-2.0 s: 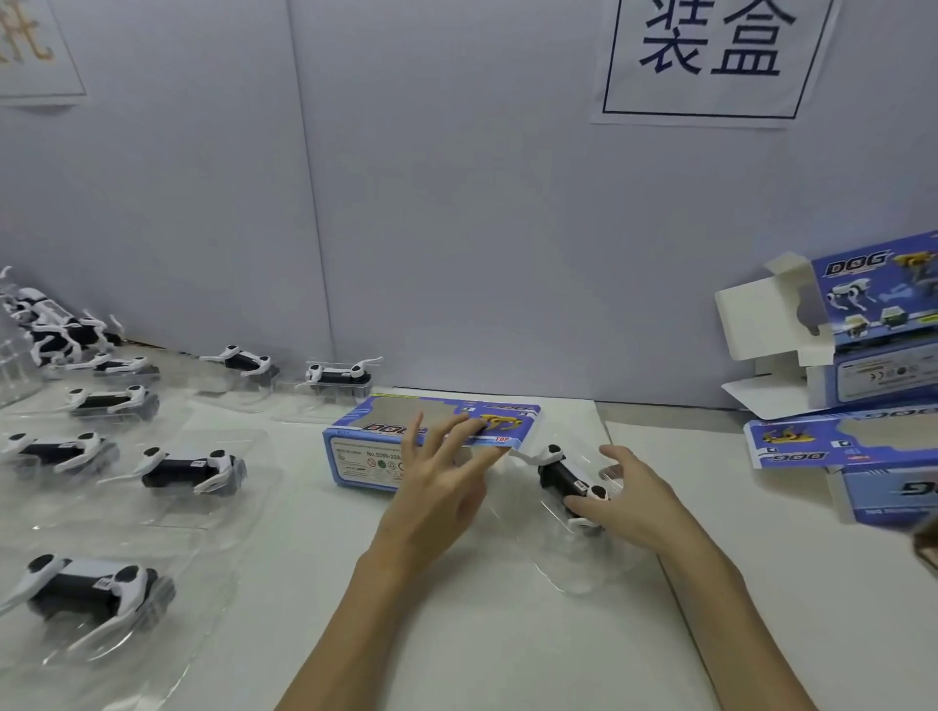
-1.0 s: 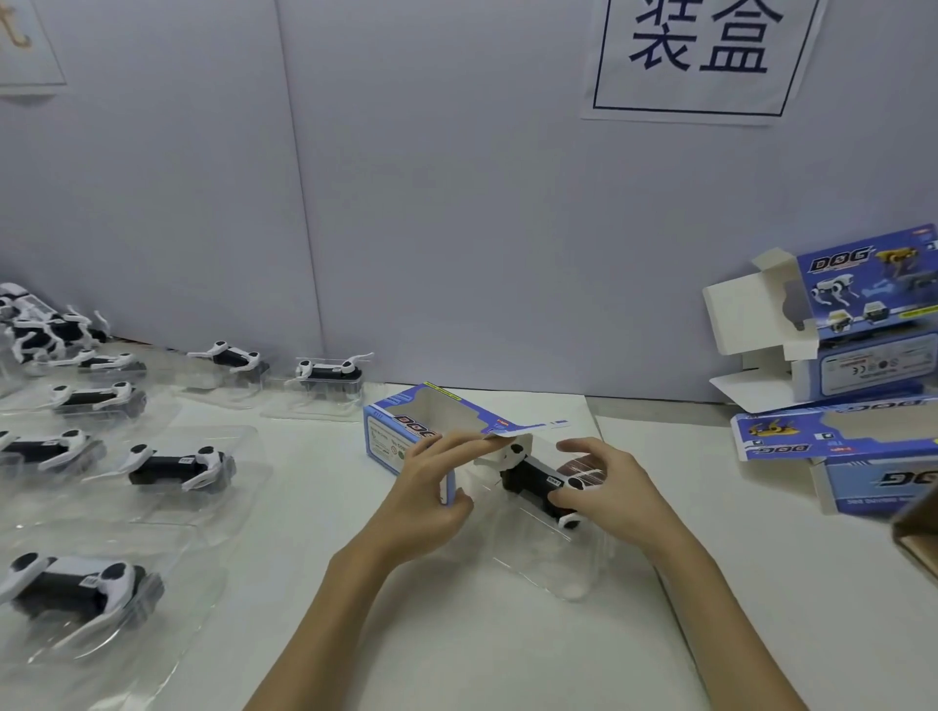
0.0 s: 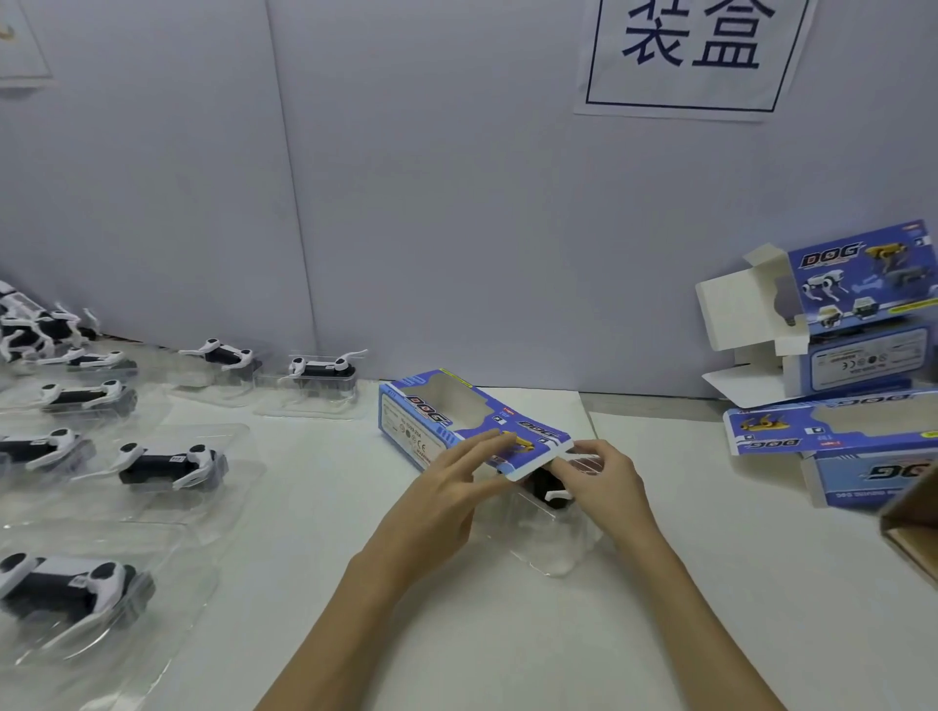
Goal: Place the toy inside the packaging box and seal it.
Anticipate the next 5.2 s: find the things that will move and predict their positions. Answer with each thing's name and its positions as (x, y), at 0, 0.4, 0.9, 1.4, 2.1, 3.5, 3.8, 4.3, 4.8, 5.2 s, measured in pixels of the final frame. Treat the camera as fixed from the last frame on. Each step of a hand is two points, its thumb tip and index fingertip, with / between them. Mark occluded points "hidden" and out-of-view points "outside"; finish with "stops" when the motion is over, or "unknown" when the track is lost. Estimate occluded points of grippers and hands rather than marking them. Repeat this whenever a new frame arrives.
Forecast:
blue DOG toy box: (451, 427) (446, 418) (424, 423) (436, 432) (450, 443) (460, 444) (471, 444) (521, 429) (512, 485) (512, 485)
robot dog toy in clear tray: (536, 487) (532, 480) (520, 481) (535, 489) (535, 495) (449, 425) (460, 420) (514, 428) (508, 414) (510, 415)
left hand: (459, 492)/(517, 475) (434, 486)/(510, 446) (424, 440)/(479, 418) (469, 450)/(489, 438) (456, 508)/(482, 443) (450, 476)/(470, 439) (437, 467)/(473, 428) (517, 471)/(460, 378) (485, 429)/(485, 383) (485, 408)/(488, 420)
right hand: (548, 456)/(564, 446) (551, 456)/(564, 446) (549, 462)/(554, 446) (541, 487)/(559, 461) (532, 481)/(558, 456) (535, 484)/(532, 454) (521, 469)/(521, 445) (598, 399)/(588, 402) (579, 402)/(543, 383) (573, 409)/(584, 367)

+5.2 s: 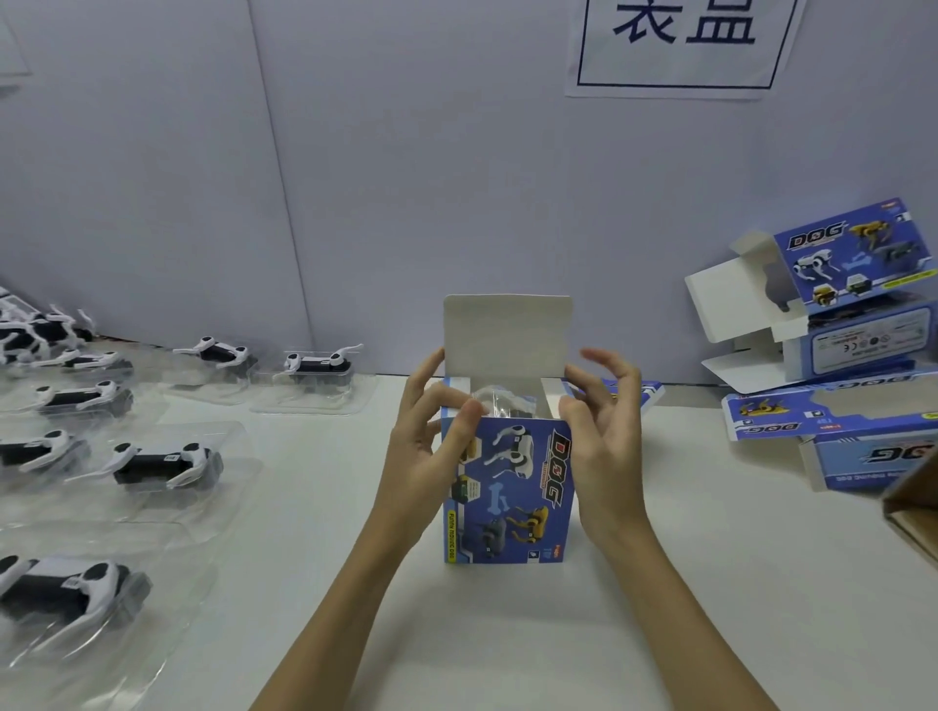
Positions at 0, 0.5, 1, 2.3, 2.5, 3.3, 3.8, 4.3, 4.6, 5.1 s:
blue DOG toy box: (506, 476) (510, 473) (507, 471) (457, 442) (457, 443) (455, 442) (450, 434) (444, 435) (434, 437) (432, 436)
left hand: (477, 399)/(481, 412) (498, 439)/(477, 390) (457, 399)/(470, 385) (524, 486)/(479, 380) (524, 487)/(479, 383) (519, 487)/(479, 384) (529, 467)/(455, 368) (532, 472)/(496, 380) (536, 470)/(488, 392) (527, 456)/(483, 396)
right hand: (567, 398)/(578, 355) (593, 385)/(550, 384) (541, 397)/(535, 373) (537, 401)/(535, 354) (539, 403)/(535, 356) (529, 406)/(521, 357) (530, 407)/(518, 367) (530, 419)/(513, 366) (516, 418)/(497, 370) (513, 411)/(492, 363)

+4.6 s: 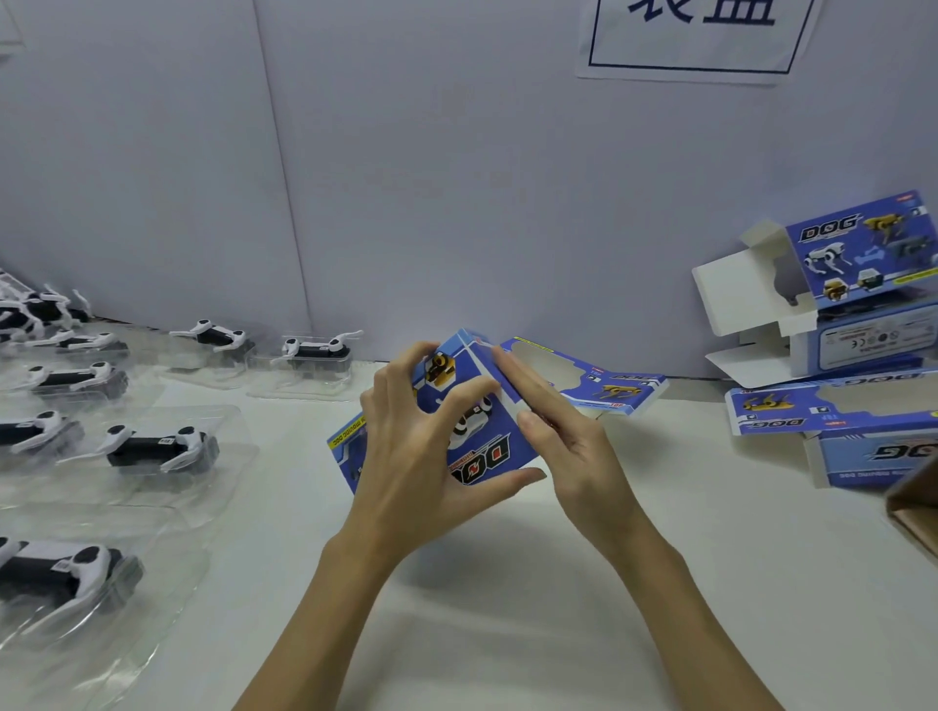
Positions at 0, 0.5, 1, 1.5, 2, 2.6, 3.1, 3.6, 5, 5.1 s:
blue DOG toy box: (435, 425) (433, 424) (430, 424) (445, 418) (448, 422) (449, 423) (439, 418) (450, 414) (477, 404) (467, 406)
left hand: (539, 460)/(491, 380) (531, 446)/(486, 384) (525, 449)/(485, 383) (518, 459)/(446, 346) (522, 463)/(456, 351) (526, 460)/(459, 353) (518, 450)/(447, 349) (518, 459)/(464, 356) (440, 395)/(434, 387) (429, 389)/(427, 392)
right hand: (520, 407)/(501, 358) (517, 399)/(496, 350) (517, 401)/(495, 351) (509, 409)/(520, 349) (504, 411)/(513, 347) (509, 410)/(518, 348) (514, 406)/(511, 353) (512, 406)/(521, 352) (557, 387)/(539, 401) (539, 395)/(524, 400)

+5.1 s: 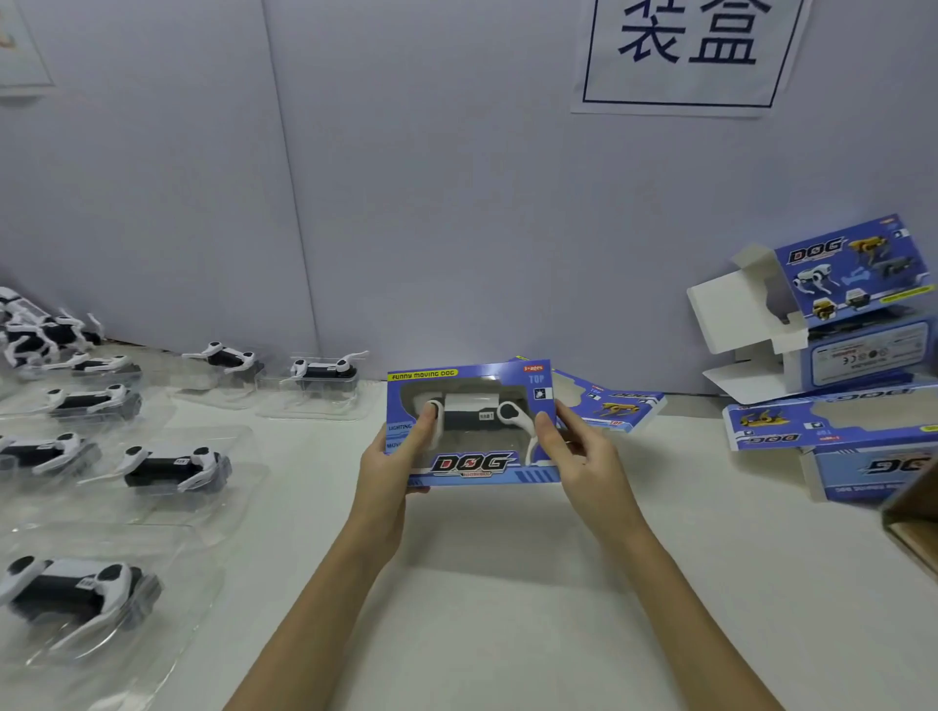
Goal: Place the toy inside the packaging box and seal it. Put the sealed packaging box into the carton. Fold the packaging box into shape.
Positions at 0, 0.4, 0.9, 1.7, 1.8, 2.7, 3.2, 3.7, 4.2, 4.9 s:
blue DOG toy box: (472, 425) (479, 438) outside hidden hidden hidden hidden hidden hidden hidden
robot dog toy in clear tray: (475, 419) (486, 428) outside hidden hidden hidden hidden hidden hidden hidden
blue DOG toy box: (580, 400) (580, 400) (580, 400) (544, 400) (539, 400) (523, 458) (522, 480) (526, 499) (519, 496) (505, 496)
left hand: (435, 409)/(433, 411) (420, 403)/(439, 413) (392, 403)/(433, 421) (477, 461)/(477, 440) (486, 492)/(476, 419) (493, 440)/(445, 370) (498, 456)/(453, 375) (485, 417)/(472, 405) (484, 416)/(446, 366) (480, 422)/(442, 384)
right hand: (540, 414)/(526, 419) (544, 421)/(548, 424) (865, 361)/(866, 401) (603, 417)/(615, 402) (605, 407)/(615, 386) (555, 407)/(572, 366) (536, 418)/(560, 371) (569, 403)/(556, 395) (567, 399)/(584, 362) (561, 408)/(569, 382)

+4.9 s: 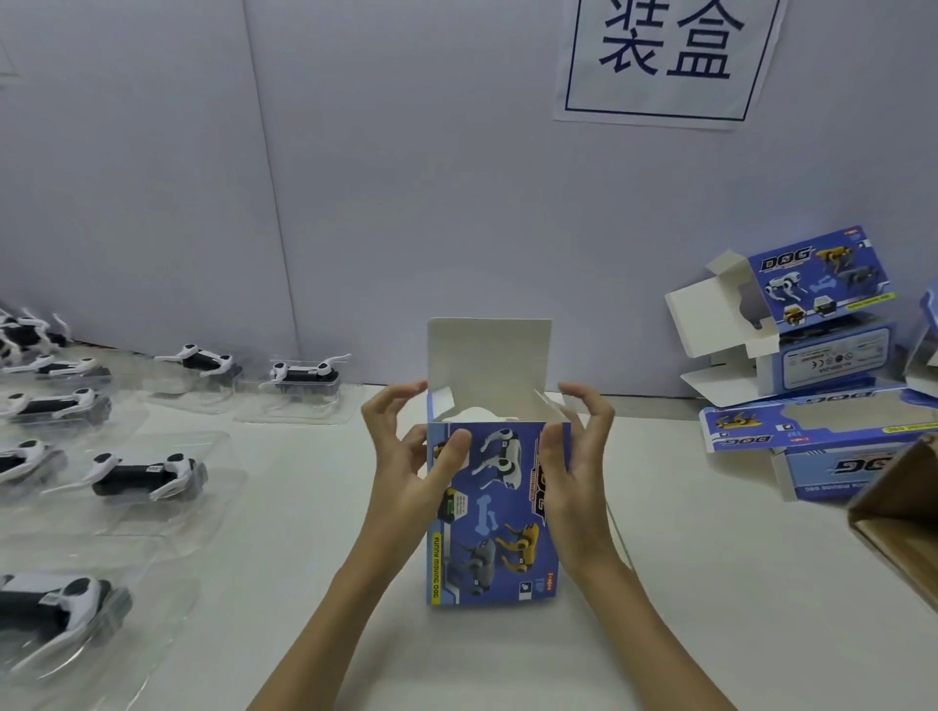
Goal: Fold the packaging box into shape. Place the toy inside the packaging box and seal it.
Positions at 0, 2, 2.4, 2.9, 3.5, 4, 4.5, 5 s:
blue DOG toy box: (494, 506) (407, 456) (345, 445) (400, 434) (415, 431) stops
robot dog toy in clear tray: (37, 610) (423, 372) (539, 426) (496, 493) (533, 499) (529, 490) (524, 490) (515, 489)
left hand: (465, 427)/(427, 389) (478, 501)/(490, 487) (425, 470)/(433, 441) (404, 471)/(430, 389) (418, 495)/(463, 416) (438, 504)/(473, 419) (440, 513)/(479, 430) (436, 506)/(477, 420)
right hand: (545, 413)/(553, 386) (466, 373)/(490, 355) (545, 436)/(551, 418) (504, 492)/(495, 422) (535, 499)/(513, 455) (536, 495)/(521, 451) (533, 492)/(518, 450) (524, 479)/(514, 448)

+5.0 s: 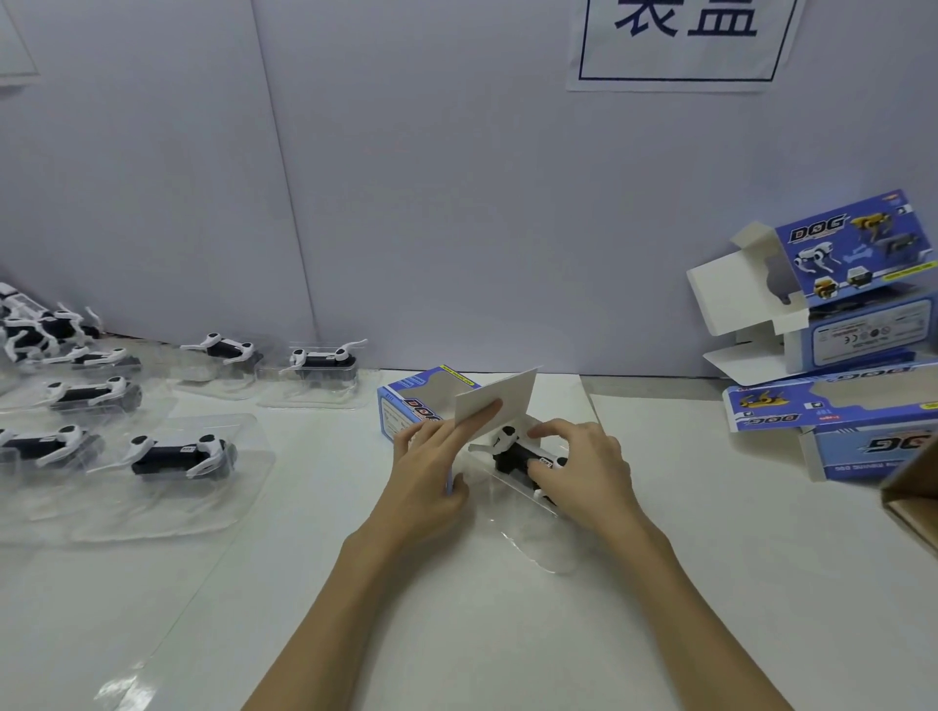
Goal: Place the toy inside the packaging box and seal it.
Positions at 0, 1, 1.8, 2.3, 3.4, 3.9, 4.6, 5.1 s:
blue DOG toy box: (435, 415) (460, 427) (512, 447) (511, 472) (510, 468) (512, 466) (476, 427) (475, 427)
robot dog toy in clear tray: (528, 466) (479, 446) (503, 395) (507, 398) hidden hidden hidden hidden
left hand: (453, 486)/(492, 401) (453, 458)/(491, 398) (494, 428)/(429, 361) (484, 413)/(475, 364) (465, 407)/(476, 380) (476, 397)/(475, 375) (516, 479)/(475, 366) (525, 478)/(479, 368)
right hand: (540, 460)/(530, 429) (520, 455)/(519, 438) (584, 375)/(577, 350) (577, 387)/(541, 377) (576, 390)/(561, 385) (557, 390)/(553, 373) (556, 391)/(565, 397) (546, 398)/(551, 345)

